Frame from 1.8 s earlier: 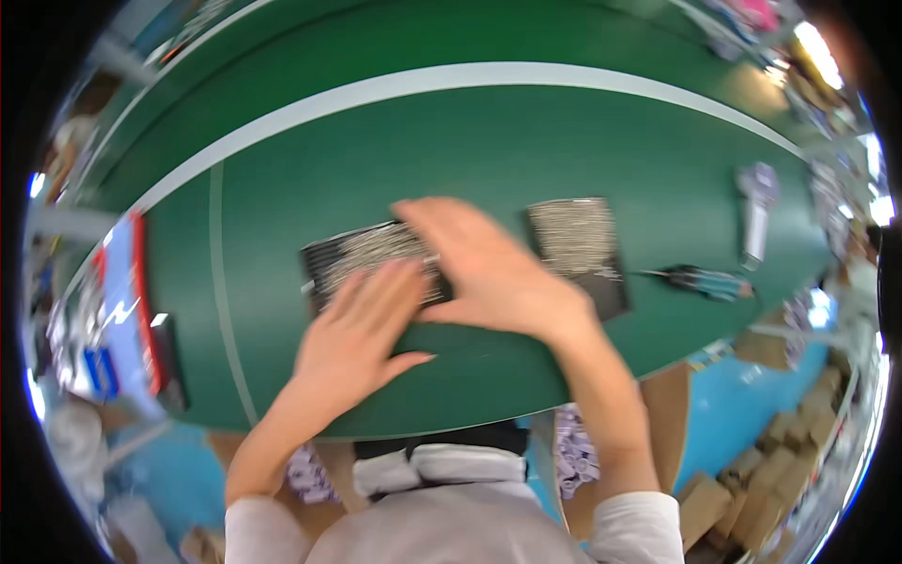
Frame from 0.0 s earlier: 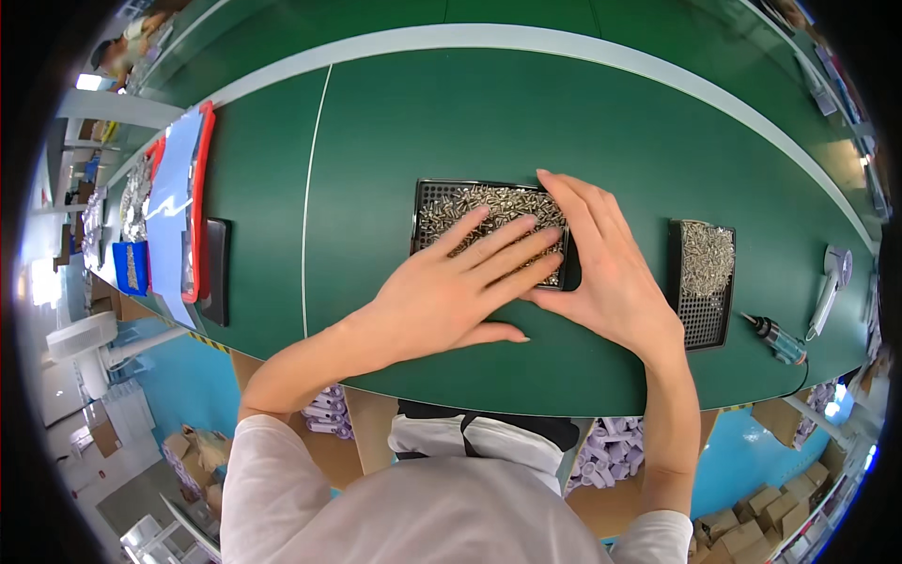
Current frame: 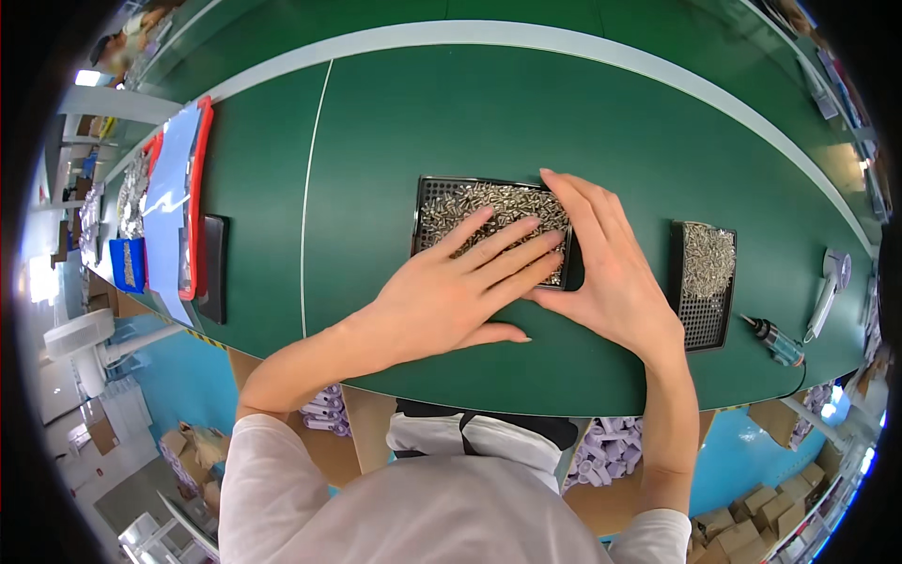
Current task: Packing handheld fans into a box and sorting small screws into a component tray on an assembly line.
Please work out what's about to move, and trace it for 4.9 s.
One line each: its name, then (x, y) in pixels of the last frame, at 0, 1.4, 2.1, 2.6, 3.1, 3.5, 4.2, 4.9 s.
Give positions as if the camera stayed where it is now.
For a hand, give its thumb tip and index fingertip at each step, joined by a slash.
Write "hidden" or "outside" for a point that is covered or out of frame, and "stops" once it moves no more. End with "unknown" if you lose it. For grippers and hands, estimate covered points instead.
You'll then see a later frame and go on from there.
black perforated screw tray: (496, 234) (480, 222) (489, 207) (507, 226) (498, 239) (496, 241) (511, 244) (500, 248)
left hand: (517, 335)/(547, 246) (411, 142)/(428, 109) (429, 150)/(450, 119) (476, 185)/(475, 143) (449, 186)/(475, 149) (446, 179)/(483, 150) (466, 177)/(493, 168) (458, 172)/(497, 174)
right hand: (536, 285)/(549, 172) (514, 280)/(540, 168) (516, 268)/(547, 155) (524, 280)/(546, 167) (506, 304)/(568, 170) (490, 311)/(565, 169) (511, 306)/(570, 213) (494, 331)/(581, 183)

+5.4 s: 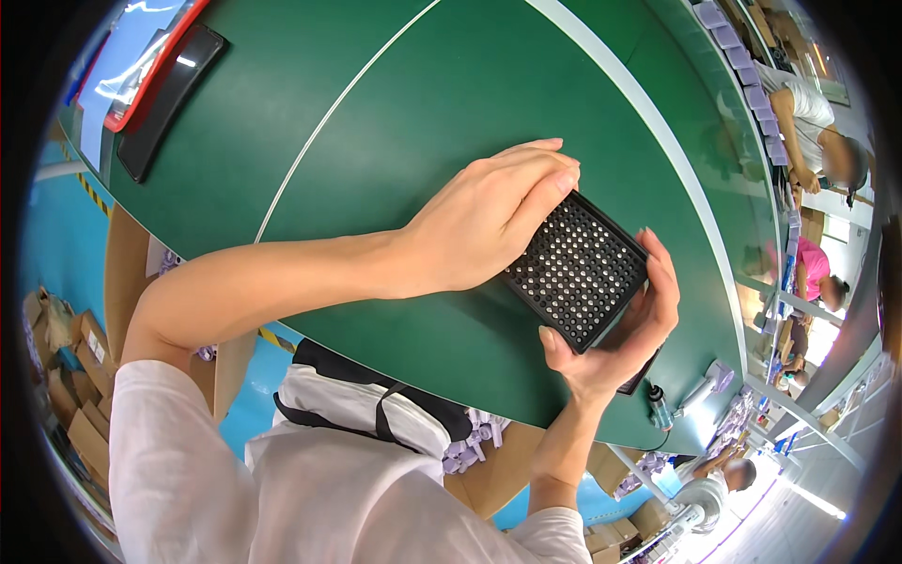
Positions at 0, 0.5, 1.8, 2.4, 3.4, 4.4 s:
black perforated screw tray: (555, 258) (558, 257) (536, 303) (529, 309) (500, 319) (509, 308)
left hand: (567, 178)/(566, 186) (560, 138)/(568, 184) (594, 213)/(568, 244) (593, 212)/(566, 247) (549, 292)/(561, 275) (562, 269)/(595, 258)
right hand: (519, 327)/(657, 256) (508, 327)/(651, 260) (506, 345)/(522, 279) (534, 327)/(557, 272) (450, 341)/(556, 289) (457, 338)/(557, 286)

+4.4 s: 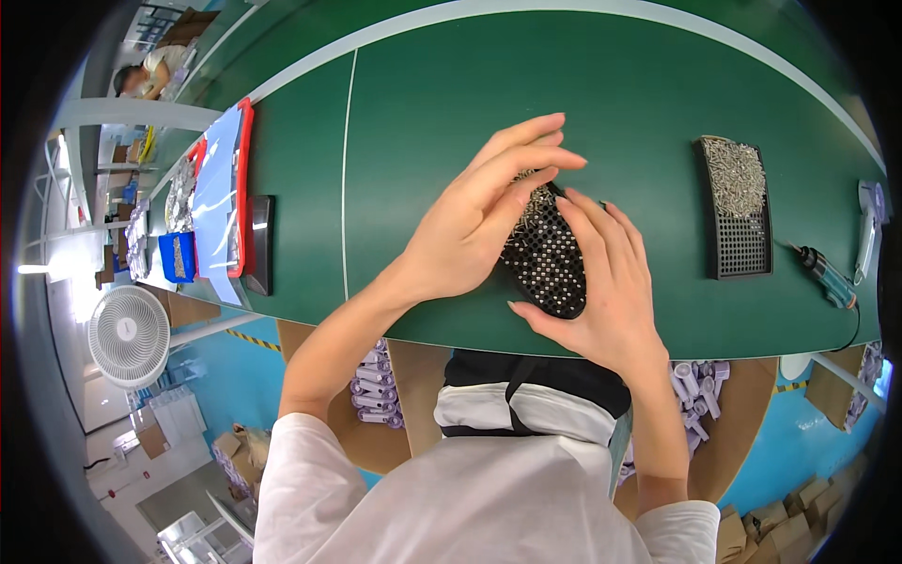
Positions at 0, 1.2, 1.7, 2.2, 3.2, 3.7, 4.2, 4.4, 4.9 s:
black perforated screw tray: (541, 245) (546, 241) (552, 250) (545, 247) (579, 146) (569, 132) stops
black screw tray with cardboard end: (736, 207) (736, 207) (736, 207) (736, 207) (711, 214) (706, 231) (690, 254) (684, 267) (649, 282)
left hand: (530, 180)/(568, 148) (537, 226)/(544, 152) (558, 212)/(560, 149) (543, 199)/(548, 150) (617, 99)/(625, 79) (714, 263)/(730, 189) (713, 327)/(737, 257) (685, 344)/(714, 276) (625, 368)/(662, 298)
right hand: (529, 299)/(563, 198) (538, 288)/(584, 194) unknown

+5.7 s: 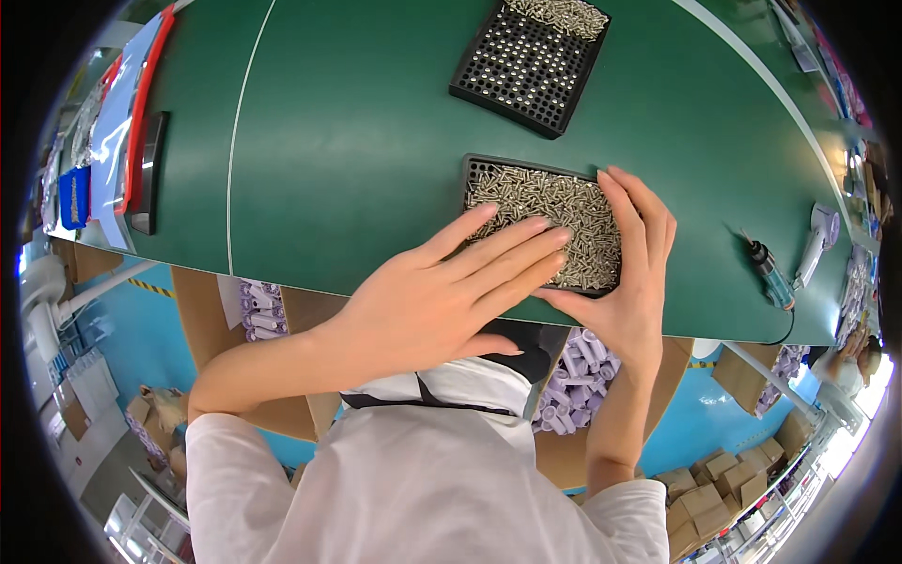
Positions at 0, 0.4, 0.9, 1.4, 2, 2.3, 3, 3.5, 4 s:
black screw tray with cardboard end: (543, 226) (546, 226) (550, 228) (546, 227) (543, 223) (548, 226) (547, 224) (541, 221) (611, 243)
left hand: (502, 351)/(551, 258) (531, 334)/(581, 241) (539, 334)/(594, 230) (530, 338)/(590, 243) (549, 348)/(605, 262) (520, 329)/(576, 245) (513, 340)/(570, 237) (542, 329)/(588, 224) (526, 283)/(546, 153)
right hand: (546, 278)/(600, 177) (543, 279)/(612, 173) (541, 284)/(630, 172) (542, 282)/(624, 172) (553, 269)/(620, 171) (547, 278)/(623, 171) (540, 282)/(624, 169) (549, 283)/(620, 172) (602, 301)/(689, 227)

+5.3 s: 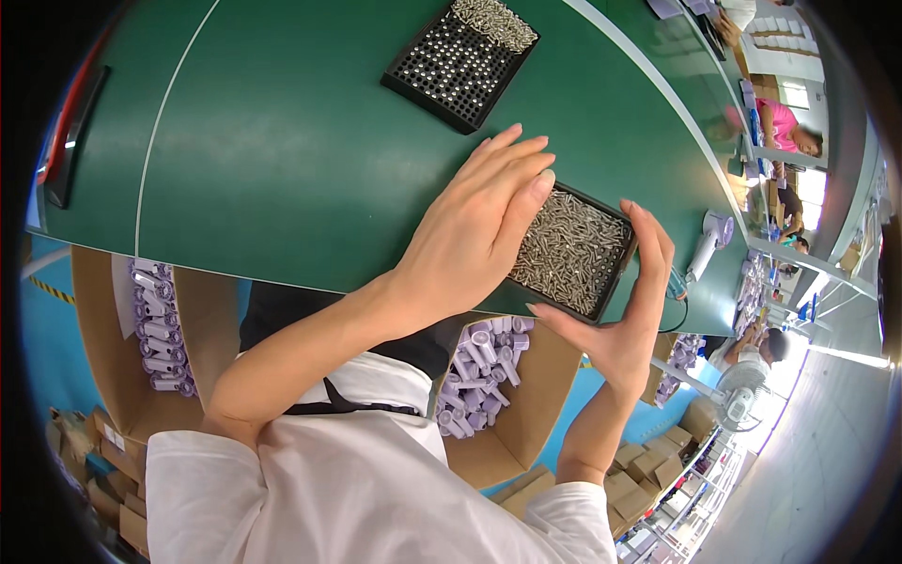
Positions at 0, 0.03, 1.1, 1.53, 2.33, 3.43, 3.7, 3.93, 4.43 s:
left hand: (538, 188)/(544, 160) (538, 187)/(544, 159) (532, 167)/(536, 160) (530, 165)/(536, 161) (534, 166)/(535, 167) (537, 167)/(531, 164) (537, 168)/(531, 162) (532, 167)/(534, 166) (532, 159)/(535, 162)
right hand: (534, 302)/(629, 205) (534, 301)/(629, 204) (534, 300)/(596, 242) (534, 297)/(602, 236) (531, 297)/(586, 216) (520, 296)/(550, 233) (519, 294)/(550, 227) (518, 300)/(557, 221) (520, 290)/(606, 196)

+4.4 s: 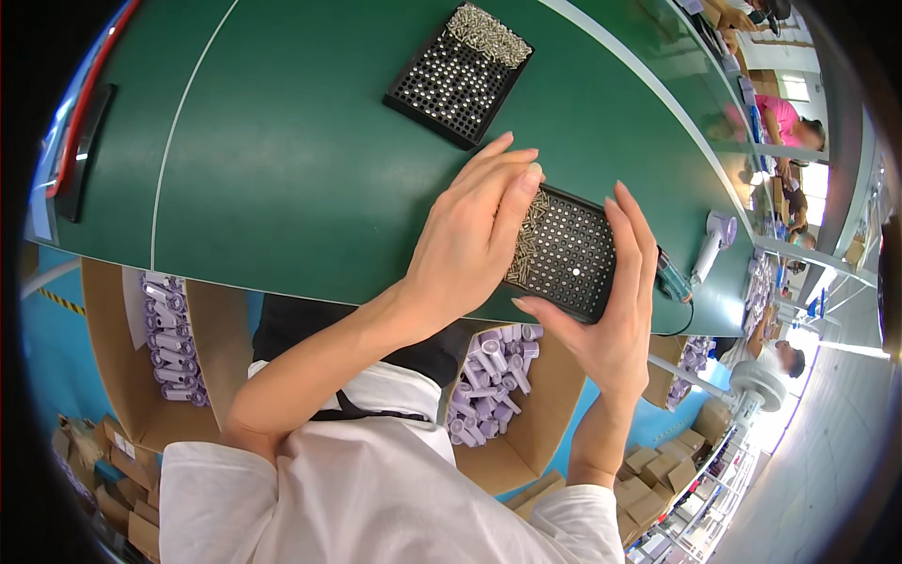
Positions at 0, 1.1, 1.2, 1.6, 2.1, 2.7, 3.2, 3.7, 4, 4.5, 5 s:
black screw tray with cardboard end: (550, 247) (569, 205) (574, 207) (567, 208) (555, 202) (568, 193) (560, 197) stops
lavender handheld fan: hidden hidden hidden outside outside (670, 142) (647, 156) stops
small bunch of loose screws: hidden (454, 279) (454, 279) (454, 279) (454, 279) (454, 279) (451, 294) (448, 309) (447, 318) (532, 230) (603, 154)
left hand: (527, 173)/(532, 175) (625, 166)/(578, 168) (633, 172)/(584, 172) (645, 55)/(630, 42) outside (644, 156)/(678, 131) (497, 284)/(532, 248) (421, 369)/(466, 316) (435, 417)/(471, 376) (406, 167)/(427, 156) (390, 125)/(405, 115)
right hand: (521, 298)/(600, 205) (533, 227)/(609, 197) (535, 232)/(611, 201) (558, 252)/(606, 226) (536, 253)/(592, 227) (560, 236)/(605, 213) (466, 328)/(424, 325) (458, 311)/(439, 294) (464, 310)/(432, 307) (667, 229)/(644, 272) (651, 139)/(622, 152)

